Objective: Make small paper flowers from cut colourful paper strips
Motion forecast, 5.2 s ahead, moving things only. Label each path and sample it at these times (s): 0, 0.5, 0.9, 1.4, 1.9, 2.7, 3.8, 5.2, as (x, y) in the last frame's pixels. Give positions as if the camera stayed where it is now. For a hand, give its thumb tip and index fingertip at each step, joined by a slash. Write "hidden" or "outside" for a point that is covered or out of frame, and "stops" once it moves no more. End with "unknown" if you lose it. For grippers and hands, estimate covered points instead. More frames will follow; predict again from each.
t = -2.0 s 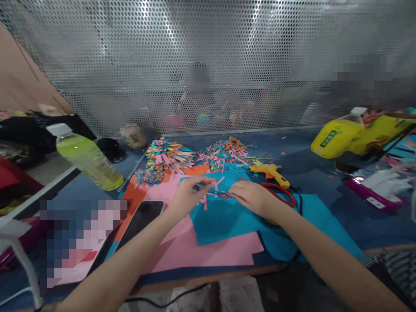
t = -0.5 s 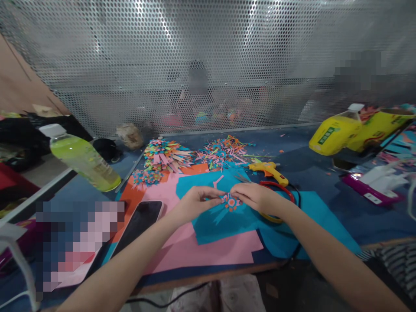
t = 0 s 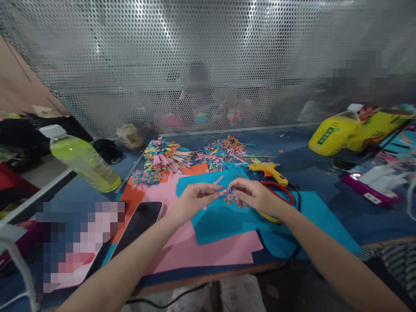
small multicoloured paper flower: (230, 197) (229, 193) (228, 194) (230, 196) (229, 197) (229, 197) (236, 183) (233, 193)
left hand: (221, 195)/(224, 189) (222, 196)/(224, 185) (220, 194)/(220, 176) (220, 195)/(220, 176) (223, 198)/(221, 179) (223, 201)/(225, 182) (201, 178)/(203, 174) (206, 189)/(210, 174)
right hand: (232, 193)/(230, 193) (230, 196)/(234, 194) (230, 197)/(230, 192) (230, 201)/(227, 197) (231, 201)/(228, 197) (231, 201)/(228, 197) (236, 185)/(234, 184) (234, 195)/(226, 189)

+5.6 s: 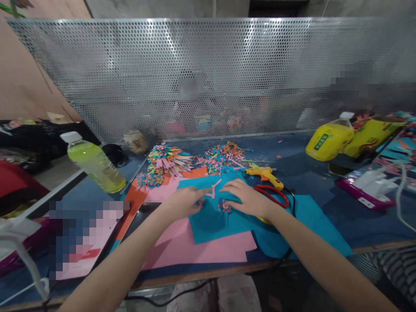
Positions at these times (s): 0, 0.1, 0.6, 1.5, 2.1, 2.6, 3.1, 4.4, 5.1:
left hand: (203, 203)/(213, 190) (203, 203)/(213, 193) (208, 200)/(216, 185) (216, 196)/(212, 182) (217, 193)/(212, 183) (218, 192)/(215, 181) (220, 202)/(219, 187) (217, 194)/(216, 182) (198, 187)/(204, 181)
right hand: (227, 204)/(220, 193) (227, 202)/(219, 191) (225, 203)/(218, 191) (220, 199)/(213, 199) (221, 200)/(218, 203) (223, 196)/(215, 194) (225, 204)/(221, 208) (223, 196)/(220, 202) (236, 147)/(233, 148)

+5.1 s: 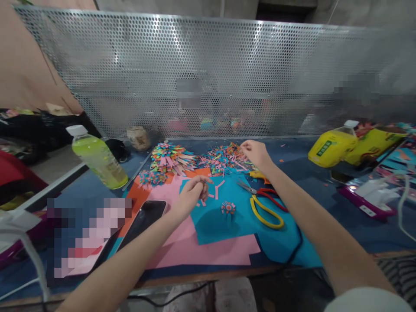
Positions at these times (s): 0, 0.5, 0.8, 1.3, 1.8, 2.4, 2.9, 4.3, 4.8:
small multicoloured paper flower: (228, 208) (228, 208) (228, 208) (228, 208) (228, 208) (229, 199) (229, 199) (230, 203) (229, 207)
left hand: (204, 187)/(210, 182) (204, 188)/(211, 185) (203, 189)/(211, 185) (210, 190)/(215, 189) (221, 206)/(223, 194) (215, 211)/(225, 194) (221, 204)/(224, 189) (190, 192)/(199, 181) (214, 202)/(225, 183)

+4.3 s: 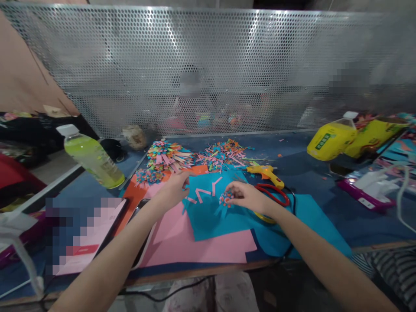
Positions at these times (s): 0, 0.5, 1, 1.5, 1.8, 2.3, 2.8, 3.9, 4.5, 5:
left hand: (186, 189)/(195, 178) (209, 199)/(220, 179) (213, 201)/(224, 183) (213, 200)/(224, 189) (209, 204)/(226, 198) (210, 216)/(225, 216) (214, 216)/(226, 212) (216, 217)/(222, 213) (192, 184)/(200, 178) (202, 197)/(211, 181)
right hand: (227, 202)/(227, 194) (223, 204)/(217, 193) (225, 197)/(220, 197) (228, 198)/(223, 198) (228, 197)/(223, 199) (227, 199)/(226, 201) (229, 195)/(227, 196) (233, 194)/(230, 198) (246, 152)/(248, 158) (244, 161)/(245, 162)

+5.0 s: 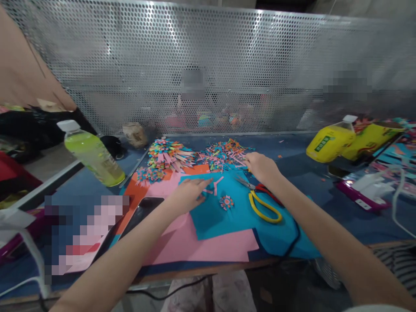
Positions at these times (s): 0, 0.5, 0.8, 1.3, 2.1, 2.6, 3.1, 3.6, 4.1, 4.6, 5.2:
yellow hot glue gun: (270, 173) (270, 173) (270, 173) (270, 173) (272, 160) (270, 165) (301, 155) (282, 152) (279, 154) (247, 169) (234, 178)
left hand: (205, 196)/(214, 180) (204, 193)/(220, 183) (205, 194)/(222, 179) (201, 191)/(220, 180) (209, 191)/(221, 178) (209, 193)/(222, 179) (213, 195)/(222, 178) (210, 191)/(223, 176) (211, 194)/(217, 172) (209, 179)/(201, 168) (209, 179)/(200, 170)
right hand: (246, 162)/(247, 162) (256, 187)/(260, 190) (257, 193)/(260, 193) (260, 195)/(264, 194) (268, 166)/(280, 161) (266, 171)/(279, 165) (291, 162)/(310, 155) (274, 164)/(290, 155) (272, 166)/(287, 155) (247, 183)/(253, 166) (242, 189)/(240, 174)

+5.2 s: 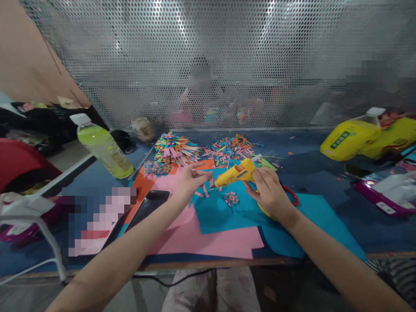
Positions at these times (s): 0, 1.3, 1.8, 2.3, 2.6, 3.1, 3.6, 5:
small multicoloured paper flower: (231, 198) (231, 198) (232, 199) (227, 202) (238, 190) (229, 190) (227, 193) (229, 194)
yellow hot glue gun: (239, 172) (275, 165) (275, 170) stops
short pink paper strip: (203, 173) (202, 171) (203, 171) (204, 173) (204, 171) (212, 175) (215, 178) (220, 181)
left hand: (214, 174)/(205, 165) (212, 172)/(204, 164) (212, 173)/(205, 165) (214, 175)/(207, 166) (213, 174)/(205, 165) (214, 175)/(207, 166) (217, 178)/(210, 170) (222, 185)/(217, 169)
right hand: (248, 186)/(246, 170) (273, 173)/(282, 170) (232, 206)/(240, 197) (233, 206)/(234, 192) (234, 197)/(235, 191) (224, 198)/(231, 194) (222, 203)/(228, 196) (224, 201)/(231, 197)

